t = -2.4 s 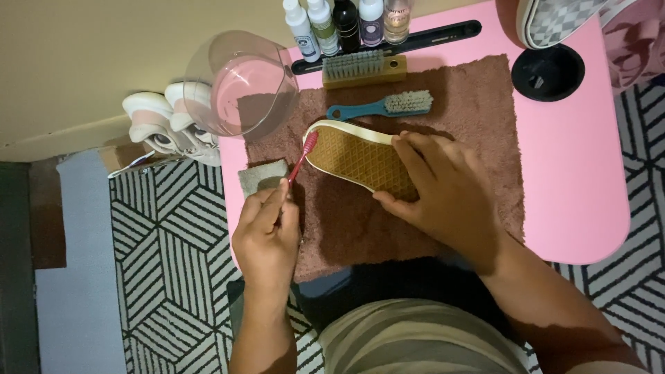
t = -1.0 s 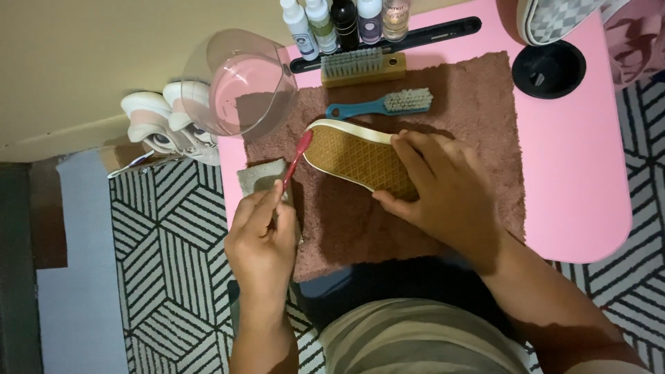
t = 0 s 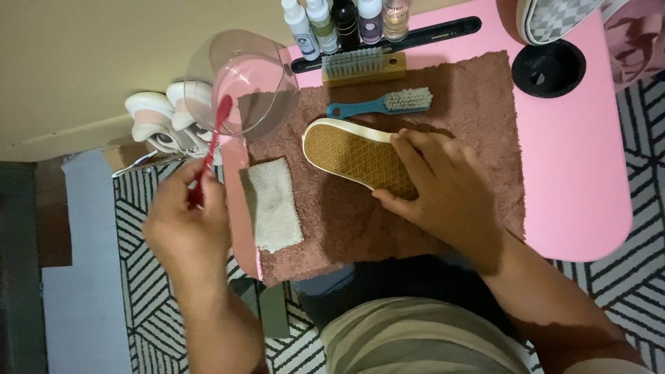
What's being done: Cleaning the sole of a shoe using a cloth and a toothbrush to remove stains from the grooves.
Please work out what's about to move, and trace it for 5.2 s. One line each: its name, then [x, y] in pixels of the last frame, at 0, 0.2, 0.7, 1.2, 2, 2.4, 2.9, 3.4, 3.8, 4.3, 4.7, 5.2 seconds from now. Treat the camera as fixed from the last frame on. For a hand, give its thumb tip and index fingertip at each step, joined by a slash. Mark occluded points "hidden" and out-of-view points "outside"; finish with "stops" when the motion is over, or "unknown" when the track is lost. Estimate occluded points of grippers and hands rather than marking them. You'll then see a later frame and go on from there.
red toothbrush: [211, 151] [198, 125] [213, 118] [200, 135] [287, 165] [286, 169] [289, 169] [293, 170] [291, 170] [285, 172] [283, 172] [291, 170]
left hand: [205, 180]/[200, 160] [179, 153]/[191, 135] [196, 139]/[208, 135] [187, 159]/[190, 143] [279, 191]/[276, 179] [276, 194]/[276, 186] [284, 198]/[281, 186] [286, 197]/[284, 186] [282, 198]/[282, 186] [274, 200]/[276, 187] [272, 201]/[272, 186] [288, 197]/[283, 183]

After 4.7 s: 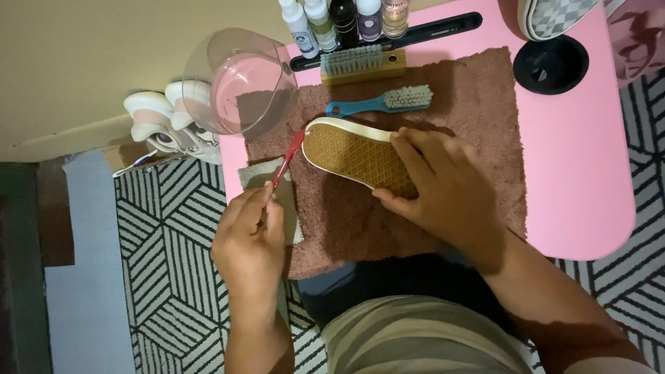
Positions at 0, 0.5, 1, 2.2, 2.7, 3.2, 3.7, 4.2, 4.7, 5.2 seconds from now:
red toothbrush: [282, 171] [290, 170] [292, 169] [292, 177] [282, 195] [307, 204] [313, 220] stops
small grey cloth: [270, 183] [270, 183] [270, 183] [270, 183] [270, 183] [270, 183] [270, 183] [270, 209] stops
left hand: [270, 201]/[270, 186] [287, 197]/[282, 183] [288, 195]/[283, 182] [291, 202]/[285, 188] [284, 226]/[278, 210] [311, 231]/[306, 217] [261, 200]/[236, 181] [268, 186]/[256, 160] [273, 186]/[263, 149] [272, 192]/[264, 175]

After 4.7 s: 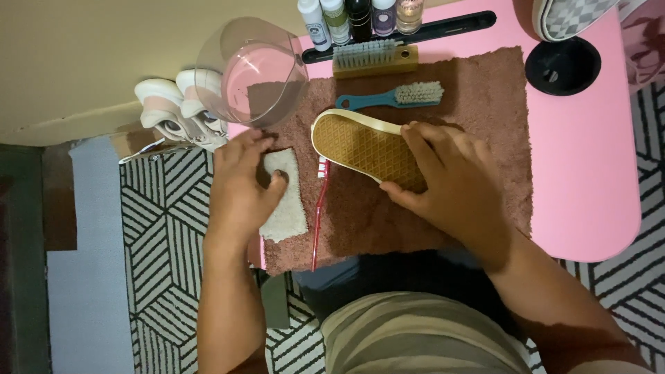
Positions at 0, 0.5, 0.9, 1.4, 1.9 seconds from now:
small grey cloth: [285, 194] [285, 194] [276, 167] [338, 125] [345, 163]
left hand: [281, 175]/[272, 138] [280, 180]/[273, 164] [268, 172]/[262, 150] [327, 149]/[323, 116] [335, 183]/[339, 156]

